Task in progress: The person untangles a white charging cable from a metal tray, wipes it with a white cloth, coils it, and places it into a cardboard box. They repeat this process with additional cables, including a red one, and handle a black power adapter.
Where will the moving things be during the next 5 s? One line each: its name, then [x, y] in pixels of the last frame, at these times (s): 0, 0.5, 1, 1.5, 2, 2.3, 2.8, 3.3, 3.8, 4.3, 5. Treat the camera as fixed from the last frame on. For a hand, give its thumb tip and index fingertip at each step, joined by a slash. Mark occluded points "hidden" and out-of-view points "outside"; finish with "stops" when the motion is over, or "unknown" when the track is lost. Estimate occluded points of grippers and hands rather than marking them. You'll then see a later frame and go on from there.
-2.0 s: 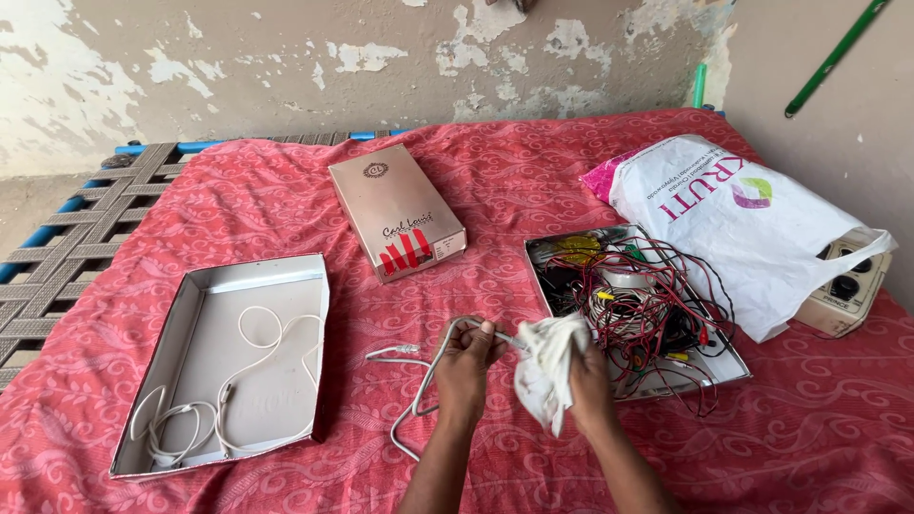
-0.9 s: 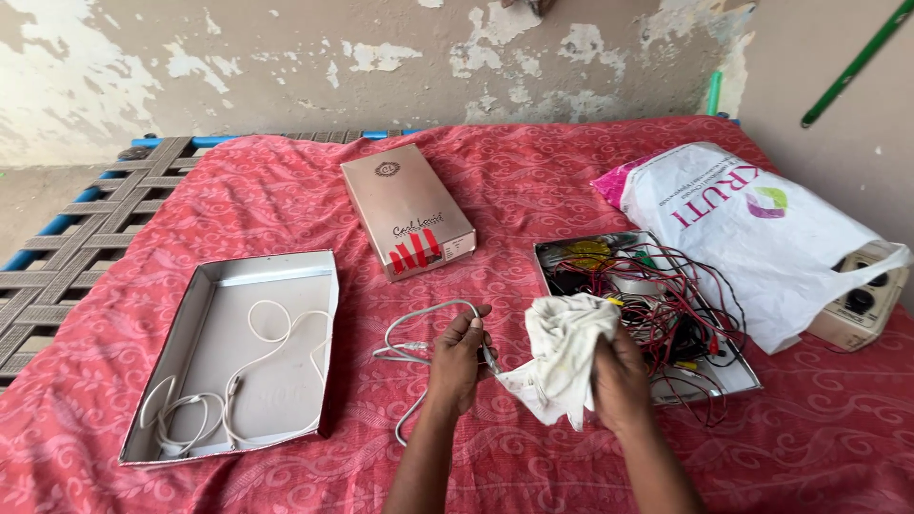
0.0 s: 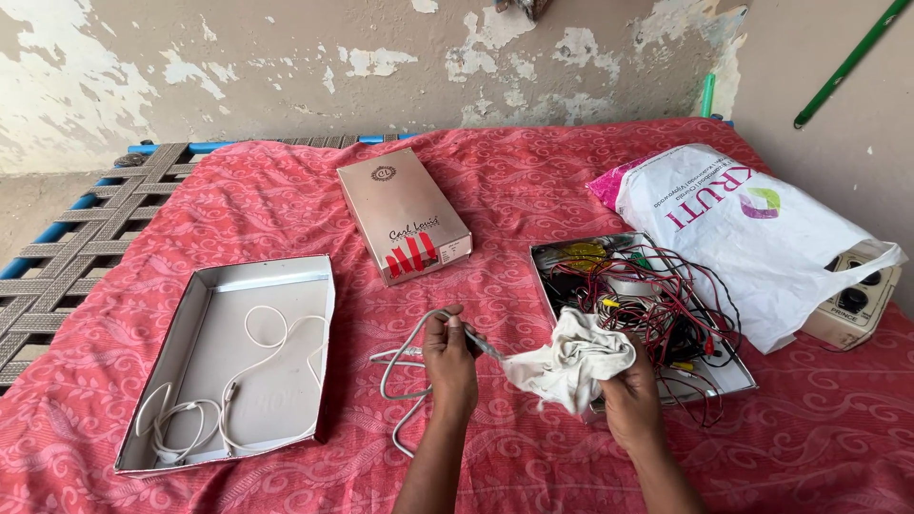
white cloth: [574, 360] [522, 391] [563, 346] [545, 359] [536, 374] [556, 362] [591, 356] [522, 372] [561, 386] [531, 382] [532, 389]
thick grey-white charging cable: [404, 364] [419, 373] [424, 353] [435, 379] [416, 384] [491, 312] [478, 295] [504, 303] [395, 274] [433, 299] [470, 284]
left hand: [452, 314]/[460, 308] [473, 325]/[479, 321] [489, 323]/[496, 317] [523, 377]/[529, 357] [516, 356]/[513, 346] [449, 280]/[431, 278] [343, 276]/[307, 274] [514, 322]/[520, 334] [325, 236]/[350, 234] [511, 320]/[522, 327] [509, 341]/[518, 354]
right hand: [595, 364]/[596, 339] [523, 388]/[516, 365] [564, 357]/[568, 322] [549, 354]/[548, 327] [529, 378]/[520, 347] [542, 369]/[535, 349] [574, 355]/[573, 341] [513, 382]/[511, 353] [550, 389]/[543, 373] [524, 385]/[521, 368] [526, 388]/[525, 358]

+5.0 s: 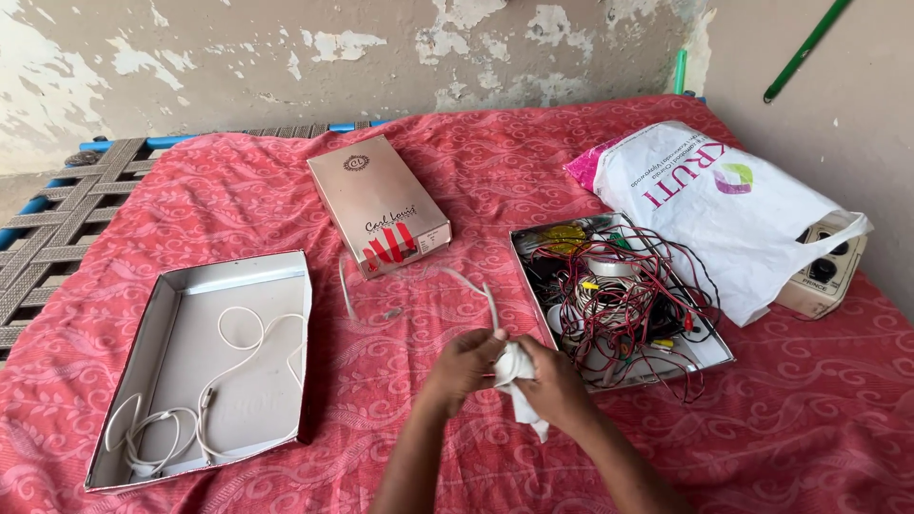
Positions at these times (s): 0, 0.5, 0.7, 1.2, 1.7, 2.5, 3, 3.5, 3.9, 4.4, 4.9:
white cloth: [517, 378] [513, 377] [515, 368] [520, 371] [571, 347] [565, 420] [555, 443] stops
thick grey-white charging cable: [450, 276] [432, 273] [441, 284] [453, 286] [432, 265] [444, 268] [468, 290] [471, 314] [479, 316] [462, 321] [474, 360]
left hand: [492, 332]/[501, 343] [472, 312]/[487, 317] [485, 323]/[499, 329] [460, 315]/[473, 317] [453, 322]/[453, 313] [443, 315]/[459, 310] [419, 296]/[439, 309] [458, 301]/[479, 293] [449, 313]/[472, 341] [464, 309]/[482, 314] [479, 368]/[467, 386]
right hand: [512, 377]/[509, 347] [509, 380]/[503, 359] [521, 360]/[516, 339] [521, 372]/[516, 342] [574, 341]/[570, 325] [574, 452]/[563, 377] [511, 351]/[500, 349] [502, 362]/[499, 359] [506, 315]/[503, 315] [485, 392]/[505, 391] [502, 355]/[502, 350]

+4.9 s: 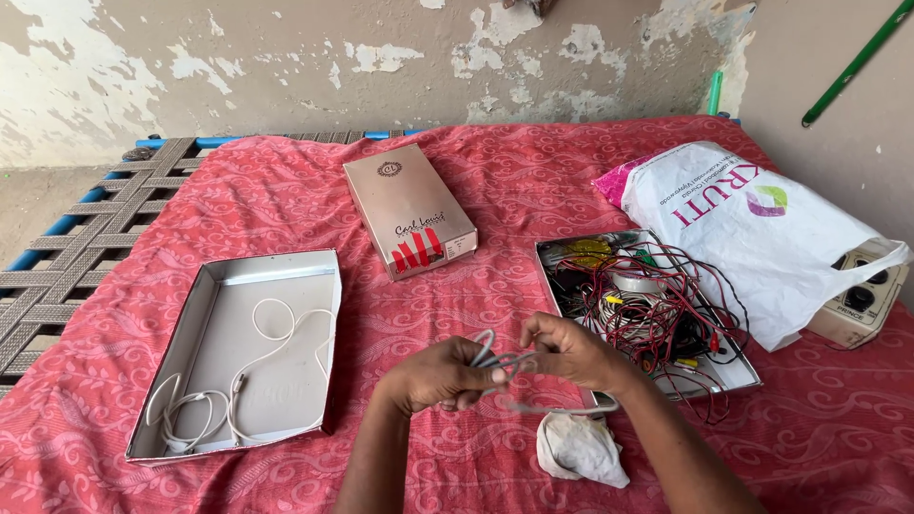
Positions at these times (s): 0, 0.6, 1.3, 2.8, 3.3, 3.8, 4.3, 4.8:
thick grey-white charging cable: [497, 364] [475, 326] [493, 340] [512, 338] [509, 355] [514, 365] [492, 376] [251, 368]
left hand: [502, 372]/[489, 389] [474, 311]/[487, 318] [479, 328]/[485, 346] [500, 326]/[496, 346] [495, 329]/[508, 343] [505, 356]/[507, 356] [475, 360]/[480, 355] [213, 365]/[203, 373]
right hand: [525, 362]/[525, 356] [513, 402]/[519, 401] [543, 327]/[534, 326] [526, 339]/[523, 313] [522, 357]/[513, 339] [540, 330]/[542, 317] [510, 345]/[506, 327] [582, 396]/[579, 375]

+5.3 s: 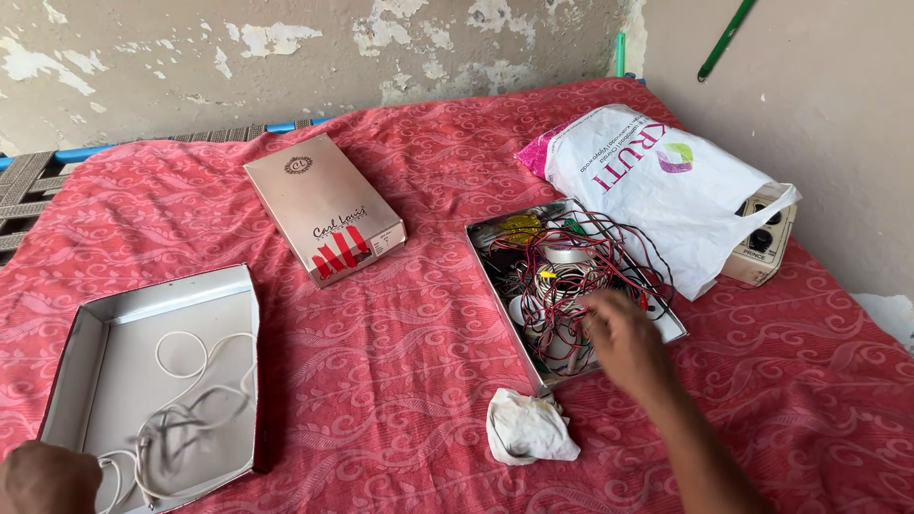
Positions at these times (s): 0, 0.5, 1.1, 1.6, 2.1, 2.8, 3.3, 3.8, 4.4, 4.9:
thin red wire: hidden hidden [488, 294] [392, 299] [388, 306] [383, 332] [362, 327] [385, 342] [283, 341] [344, 332]
red and black twin wire: hidden [597, 265] [428, 281] [337, 296] [325, 291] [425, 281] [688, 188] [662, 269] [628, 182] [651, 280]
left hand: [90, 439]/[57, 456] [250, 362]/[238, 350] [478, 269]/[493, 265] [258, 273]/[283, 274] [221, 275]/[249, 266] [270, 308]/[289, 324] [267, 314]/[270, 332] [342, 302]/[342, 315] [232, 325]/[245, 324] [305, 327]/[317, 320]
right hand: [585, 324]/[576, 305] [606, 268]/[606, 256] [506, 302]/[496, 275] [582, 313]/[576, 294] [563, 289]/[566, 252] [589, 244]/[577, 248] [780, 171]/[761, 187] [556, 262]/[559, 222] [704, 194]/[686, 196] [648, 231]/[675, 197]

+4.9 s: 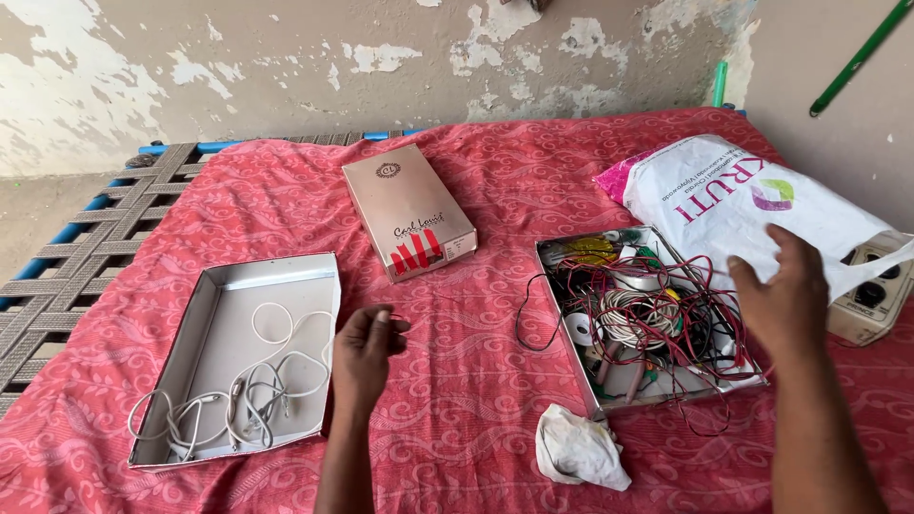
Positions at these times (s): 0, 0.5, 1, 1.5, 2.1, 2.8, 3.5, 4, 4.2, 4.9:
white cloth: [577, 448] [572, 467] [480, 344] [501, 306] [508, 318] [550, 294] [508, 361] [518, 386] [520, 392] [533, 414]
thin red wire: [414, 323] [447, 314] [462, 329] [468, 330] [481, 319] [473, 298] [470, 315] [448, 307] [377, 245] [497, 334]
left hand: [382, 313]/[393, 308] [416, 316]/[423, 320] [469, 318]/[473, 320] [466, 312]/[470, 314] [472, 300]/[462, 309] [438, 295]/[445, 301] [428, 271]/[425, 272] [373, 242]/[369, 244] [316, 208]/[315, 211] [490, 303]/[490, 316]
right hand: [731, 266]/[767, 233] [546, 449]/[541, 420] [485, 349]/[478, 322] [523, 331]/[516, 300] [516, 342]/[522, 309] [542, 324]/[553, 288] [520, 384]/[528, 346] [547, 403]/[547, 383] [549, 410]/[550, 397] [514, 337]/[510, 317]

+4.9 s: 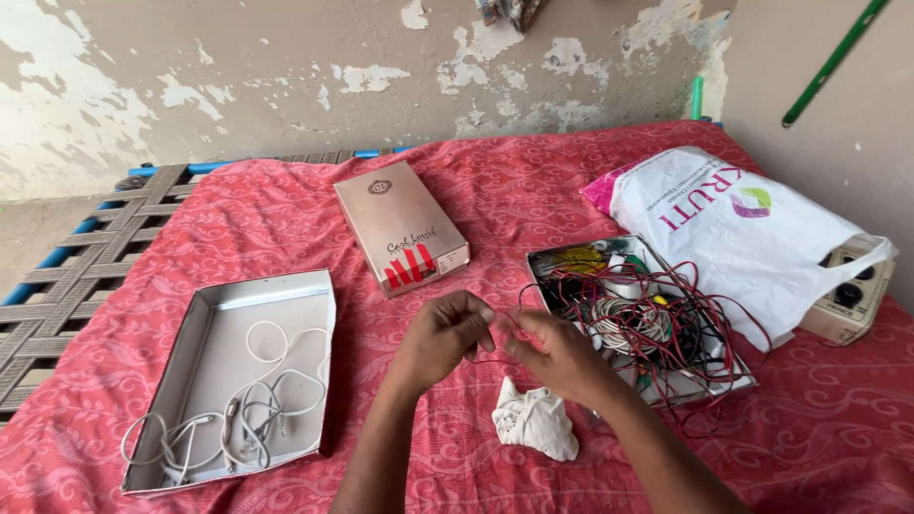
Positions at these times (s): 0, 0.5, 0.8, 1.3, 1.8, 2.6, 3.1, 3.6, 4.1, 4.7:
thin red wire: [493, 343] [527, 330] [557, 305] [476, 309] [485, 330] [517, 340] [496, 345] [479, 330] [502, 344] [509, 340]
left hand: [485, 312]/[485, 324] [475, 359]/[479, 374] [453, 348]/[462, 367] [433, 309]/[449, 310] [478, 319]/[491, 324] [491, 324]/[511, 330] [484, 319]/[493, 311] [459, 308]/[471, 308] [502, 337]/[514, 344] [500, 336]/[511, 347]
right hand: [509, 345]/[505, 325] [643, 245]/[634, 250] [741, 204]/[731, 214] [572, 367]/[570, 368] [502, 324]/[501, 298] [515, 310]/[520, 313] [509, 391]/[510, 392] [498, 371]/[497, 372] [508, 341]/[508, 335] [519, 340]/[504, 337]

